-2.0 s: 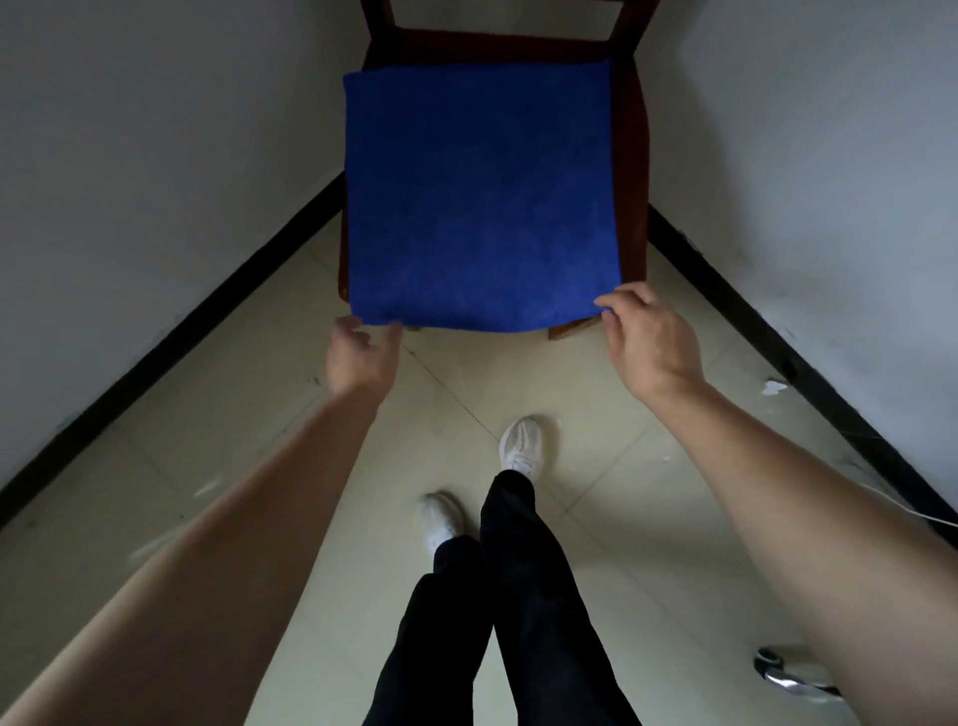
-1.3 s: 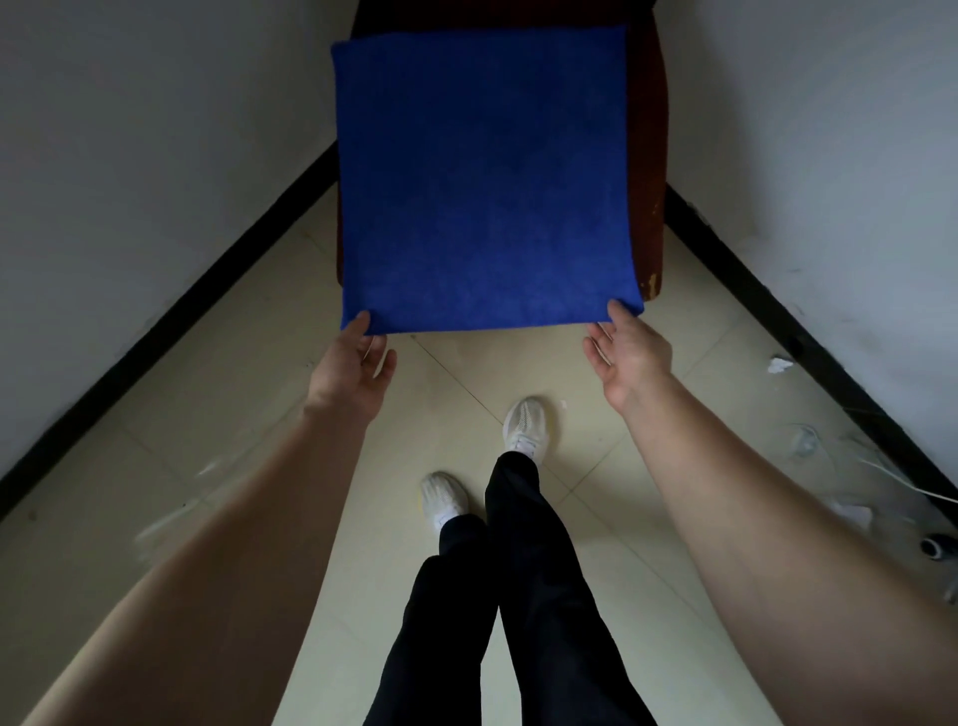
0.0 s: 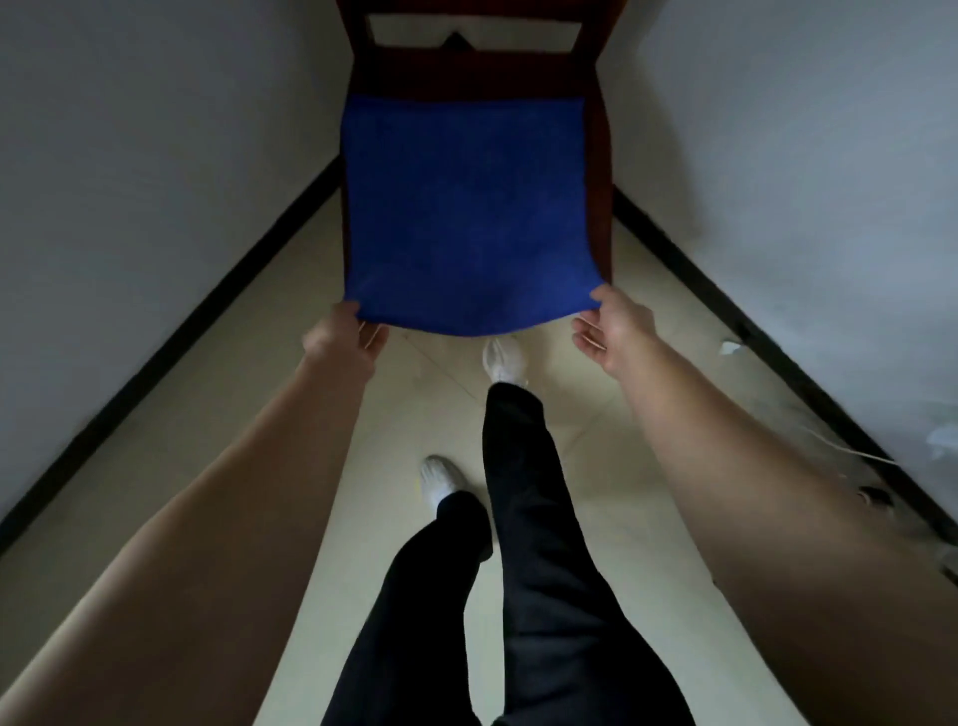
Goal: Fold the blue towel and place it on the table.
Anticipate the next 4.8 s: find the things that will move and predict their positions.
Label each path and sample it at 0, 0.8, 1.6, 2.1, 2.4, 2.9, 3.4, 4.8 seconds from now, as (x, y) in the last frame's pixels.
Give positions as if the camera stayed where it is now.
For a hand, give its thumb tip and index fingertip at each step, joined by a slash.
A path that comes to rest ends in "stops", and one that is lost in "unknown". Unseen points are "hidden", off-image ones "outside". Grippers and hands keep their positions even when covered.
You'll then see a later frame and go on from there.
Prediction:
blue towel: (469, 217) (468, 191) (467, 184) (481, 186) (477, 180) (416, 171) (418, 178) (433, 194)
left hand: (361, 302)/(367, 297) (337, 143)/(343, 150) (464, 221)/(464, 135) (483, 234)/(475, 130) (481, 193)/(472, 119) (306, 114)/(339, 153) (376, 145)/(357, 115) (407, 167)/(380, 173)
right hand: (592, 293)/(586, 300) (591, 132)/(583, 138) (547, 178)/(582, 195) (566, 184)/(578, 172) (545, 154)/(555, 140) (405, 139)/(417, 119) (444, 182)/(449, 154) (468, 183)/(468, 155)

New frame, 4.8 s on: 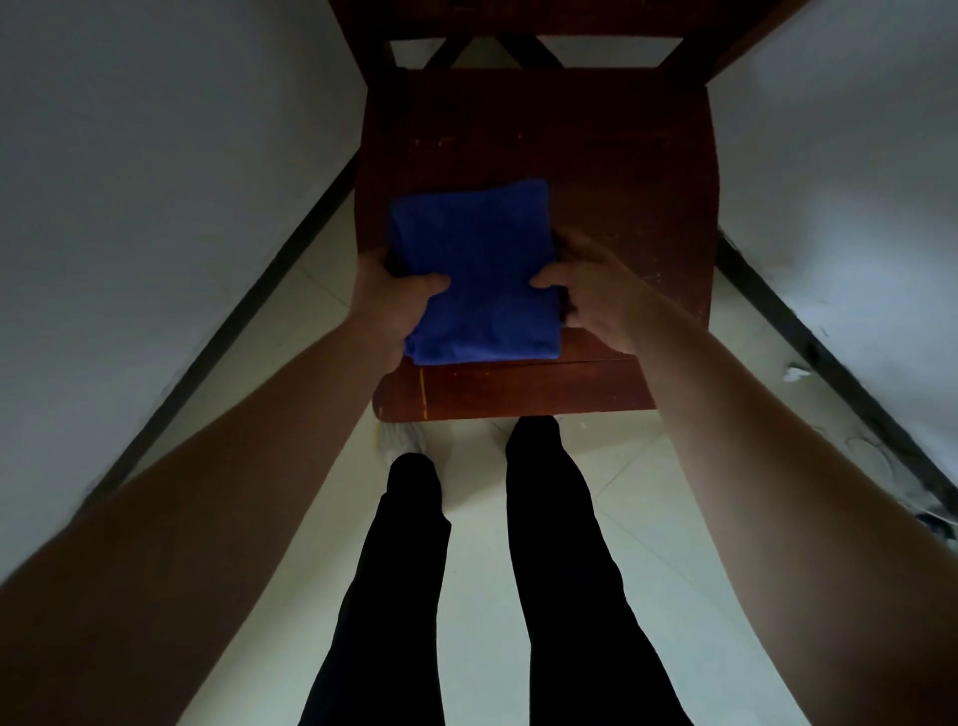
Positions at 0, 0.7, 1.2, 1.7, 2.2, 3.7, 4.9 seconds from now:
blue towel: (477, 272) outside hidden hidden hidden outside outside
left hand: (453, 275)/(410, 254) (936, 303)/outside unknown
right hand: (532, 286)/(527, 237) outside unknown

